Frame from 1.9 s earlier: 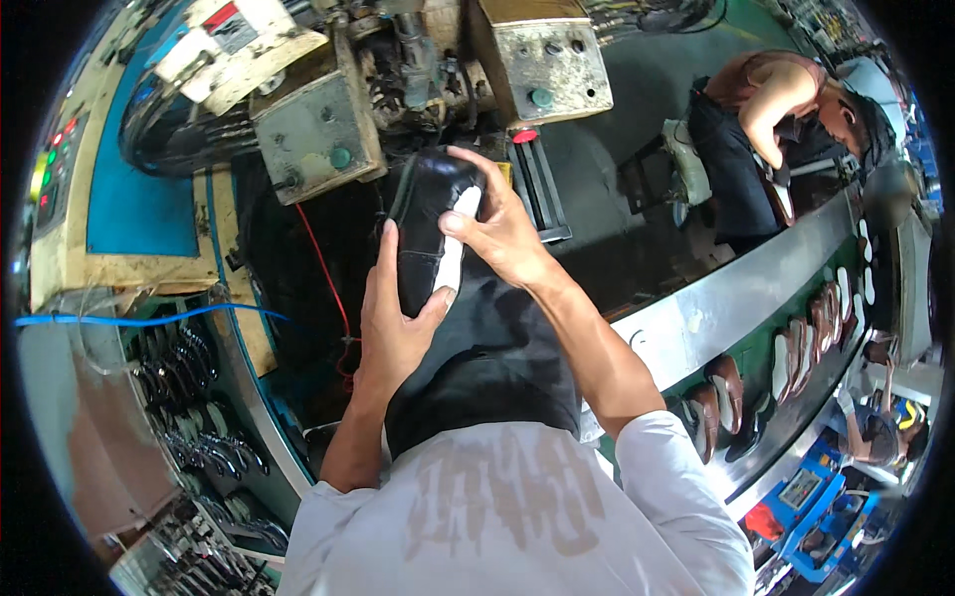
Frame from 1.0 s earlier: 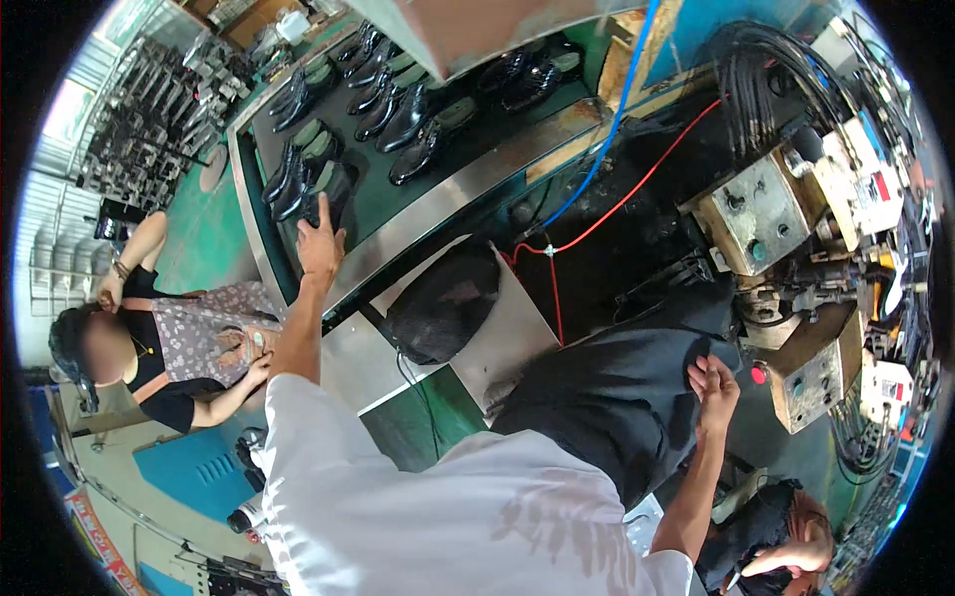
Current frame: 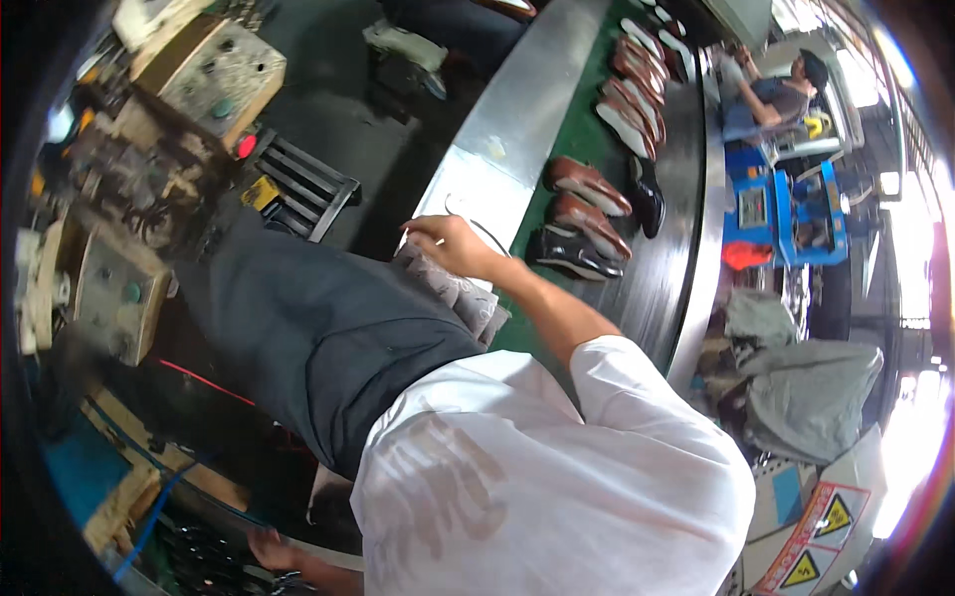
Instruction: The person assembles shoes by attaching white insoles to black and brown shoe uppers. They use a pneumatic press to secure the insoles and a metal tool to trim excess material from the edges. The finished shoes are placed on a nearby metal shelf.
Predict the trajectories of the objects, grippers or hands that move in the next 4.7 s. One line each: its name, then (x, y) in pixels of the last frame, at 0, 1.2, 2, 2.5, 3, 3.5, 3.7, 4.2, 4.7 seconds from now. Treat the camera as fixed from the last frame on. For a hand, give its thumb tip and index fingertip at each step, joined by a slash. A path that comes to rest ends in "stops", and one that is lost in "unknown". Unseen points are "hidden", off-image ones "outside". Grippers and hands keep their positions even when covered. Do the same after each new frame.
black leather shoe with white insole: (576, 253) (382, 217) (266, 302) (291, 293) (269, 263) (251, 151) (146, 88) hidden hidden
black leather shoe with white insole: hidden hidden (104, 175) (104, 175) (104, 175) (104, 175) (96, 185) (141, 386) (188, 385)
left hand: (258, 544)/(253, 535) (350, 157)/(338, 132) (229, 260)/(224, 240) (245, 249)/(239, 232) (232, 246)/(233, 239) (81, 230)/(94, 223) (66, 186)/(76, 182) (105, 435)/(118, 355) (144, 409)/(164, 366)
right hand: (417, 241)/(406, 229) (392, 240)/(416, 206) (269, 253)/(263, 221) (270, 268)/(270, 219) (333, 328)/(290, 306) (309, 251)/(274, 217) (221, 203)/(180, 169) (107, 189)/(79, 170) (104, 228)/(73, 199)

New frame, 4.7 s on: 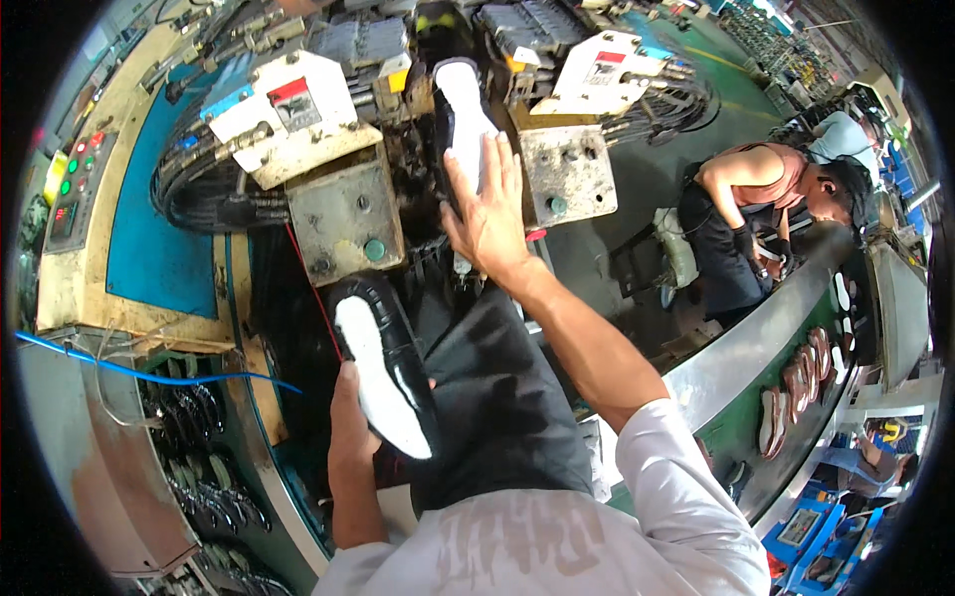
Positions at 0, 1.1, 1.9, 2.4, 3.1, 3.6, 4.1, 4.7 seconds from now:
black leather shoe with white insole: (384, 370) (439, 295) (476, 369) (482, 409) (421, 411) (261, 558) (271, 574) hidden
left hand: (344, 356)/(384, 343) (433, 284)/(407, 257) (445, 356)/(458, 331) (475, 371)/(451, 319) (419, 440)/(385, 395) (302, 556)/(267, 556) (293, 570)/(292, 568) (480, 379)/(483, 363)
right hand: (447, 205)/(448, 150) (406, 170)/(448, 106) (523, 389)/(502, 357) (508, 412)/(496, 380) (439, 385)/(430, 369) (477, 365)/(474, 358) (488, 373)/(482, 366) (773, 423)/(770, 415)

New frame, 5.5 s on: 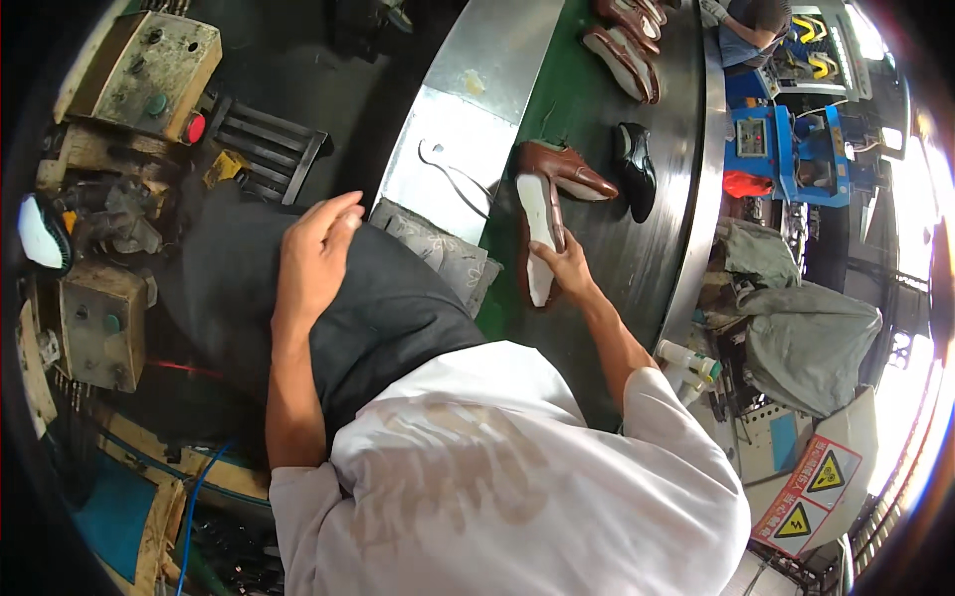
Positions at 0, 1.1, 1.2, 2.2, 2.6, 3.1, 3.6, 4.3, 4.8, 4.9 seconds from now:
black leather shoe with white insole: hidden hidden hidden hidden (73, 198) (73, 198) (73, 198) (73, 198) (67, 220) (66, 279)
brown leather shoe with white insole: (539, 235) (268, 320) (269, 320) (271, 320) (212, 361) (256, 340) (201, 282) (208, 263) hidden hidden
left hand: (350, 215)/(355, 193) (206, 289)/(195, 273) (207, 290)/(195, 272) (260, 306)/(213, 285) (259, 482)/(152, 317) (304, 365)/(221, 319) (154, 259)/(146, 247) (176, 258)/(176, 246) unknown
right hand: (531, 246)/(546, 223) (275, 307)/(271, 250) (283, 310)/(282, 253) (286, 304)/(280, 259) (277, 326)/(219, 219) (291, 323)/(245, 240) (294, 317)/(209, 283) (290, 297)/(239, 289) unknown

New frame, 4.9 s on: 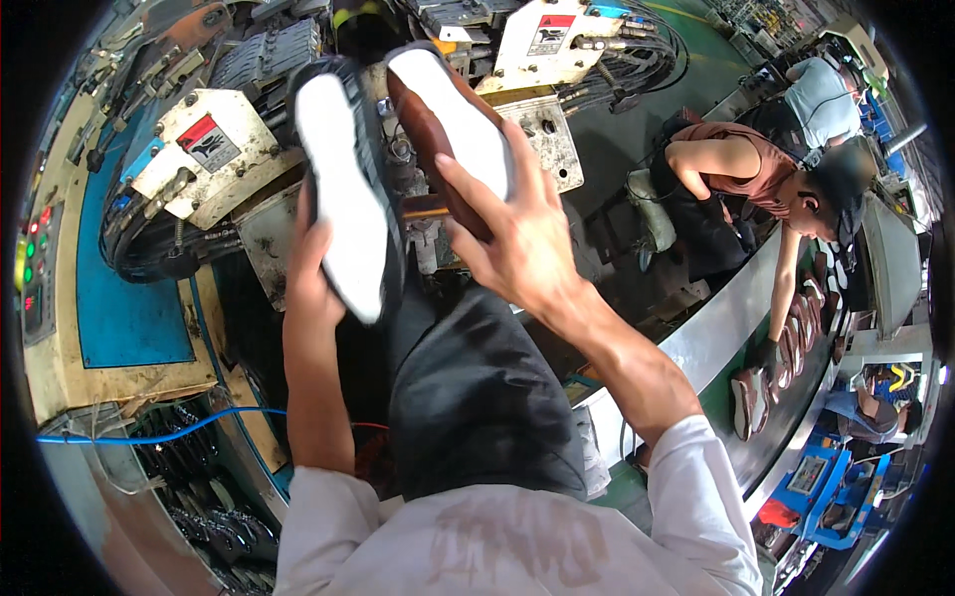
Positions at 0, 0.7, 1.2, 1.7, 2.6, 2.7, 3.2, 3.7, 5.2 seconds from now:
black leather shoe with white insole: (346, 191) (385, 390) (380, 398) (391, 388) (405, 336) (406, 329) (447, 353) (444, 365) (466, 385)
brown leather shoe with white insole: (451, 134) (401, 139) (404, 156) (399, 134) hidden hidden hidden hidden hidden
metal lasting pliers: (625, 417) (625, 417) (625, 417) (625, 417) (625, 417) (625, 417) (625, 417) (625, 417) (546, 371)
left hand: (313, 216)/(343, 181) (374, 400)/(362, 370) (377, 403)/(354, 376) (387, 397)/(364, 368) (388, 353)/(385, 309) (393, 350)/(385, 304) (467, 394)/(415, 340) (461, 413)/(422, 358) (484, 356)/(465, 332)
right hand: (461, 229)/(445, 163) (402, 233)/(399, 162) (439, 275)/(440, 233) (393, 226)/(392, 156) (339, 113)/(343, 59) (345, 108)/(348, 55) (476, 293)/(453, 263) (503, 373)/(465, 361) (554, 394)/(559, 404)

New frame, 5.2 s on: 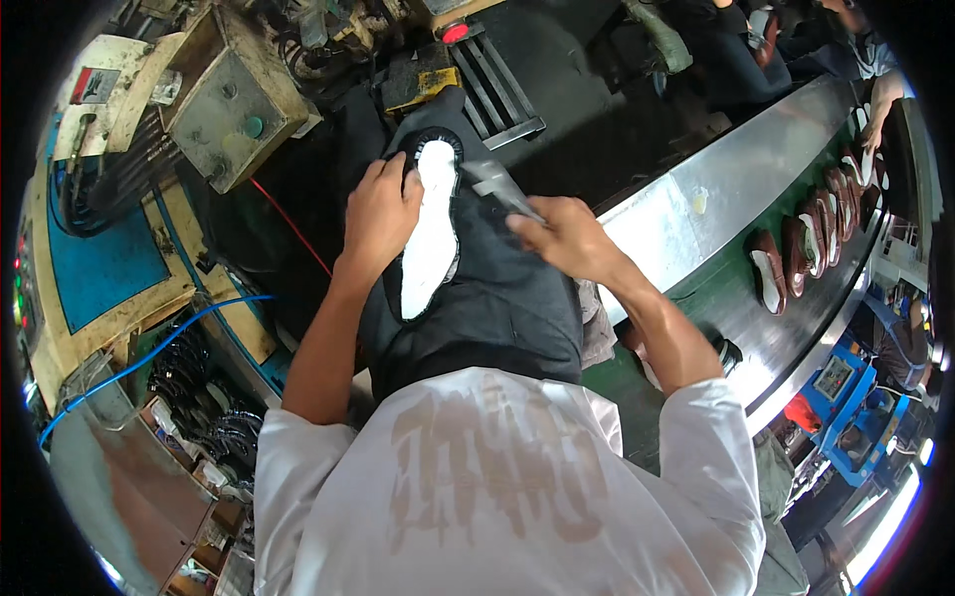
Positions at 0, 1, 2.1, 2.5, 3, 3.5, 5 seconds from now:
metal lasting pliers: (503, 191) (445, 179) (447, 180) (460, 179) (473, 173) (475, 175) (459, 174)
left hand: (418, 180)/(397, 158) (443, 206)/(403, 160) (448, 207)/(403, 157) (443, 205)/(406, 157) (437, 179)/(409, 149) (443, 191)/(408, 150) (430, 240)/(384, 197)
right hand: (514, 219)/(527, 235) (508, 190)/(505, 175) (482, 200)/(502, 195) (495, 198)/(516, 192) (498, 200)/(524, 211) (498, 197)/(527, 193) (490, 179)/(508, 172)

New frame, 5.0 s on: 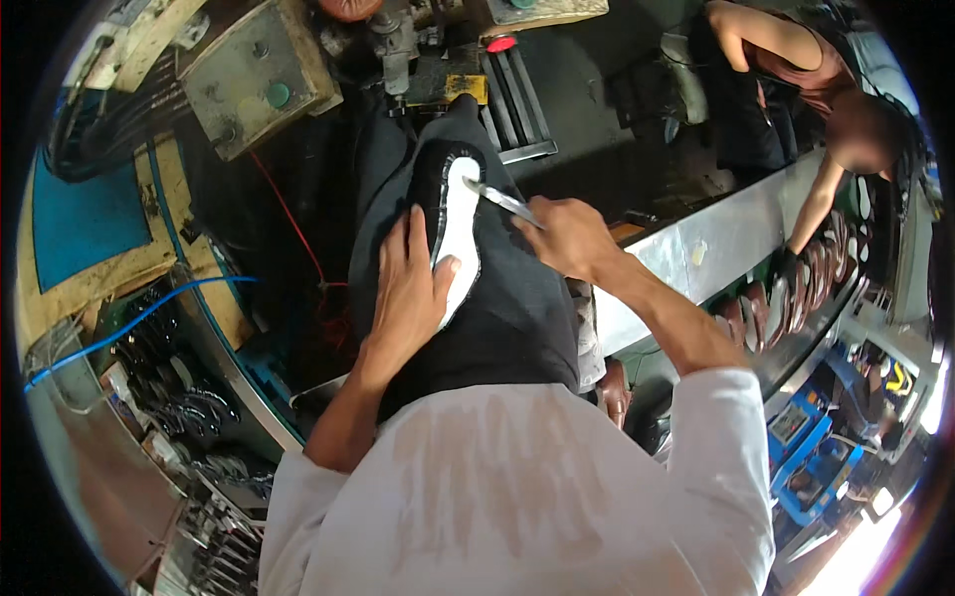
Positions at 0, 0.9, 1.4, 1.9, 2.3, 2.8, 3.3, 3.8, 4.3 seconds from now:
black leather shoe with white insole: (452, 232) (458, 241) (459, 242) (441, 252) (447, 246) (304, 336) (272, 450) hidden hidden
metal lasting pliers: (504, 201) (476, 150) (467, 186) (559, 179) (505, 298) (483, 243) (548, 180) (634, 266) (629, 274)
left hand: (452, 258)/(412, 204) (459, 254)/(410, 207) (461, 279)/(420, 223) (437, 288)/(420, 224) (432, 265)/(423, 216) (322, 363)/(283, 342) (308, 464)/(278, 450) (247, 376)/(238, 362) (375, 164)/(392, 136)
right hand: (523, 208)/(539, 203) (522, 178)/(524, 157) (518, 201)/(518, 186) (543, 226)/(552, 208) (540, 315)/(542, 299) (504, 259)/(499, 247) (535, 192)/(539, 192) (616, 270)/(627, 269) (685, 426)/(686, 425)

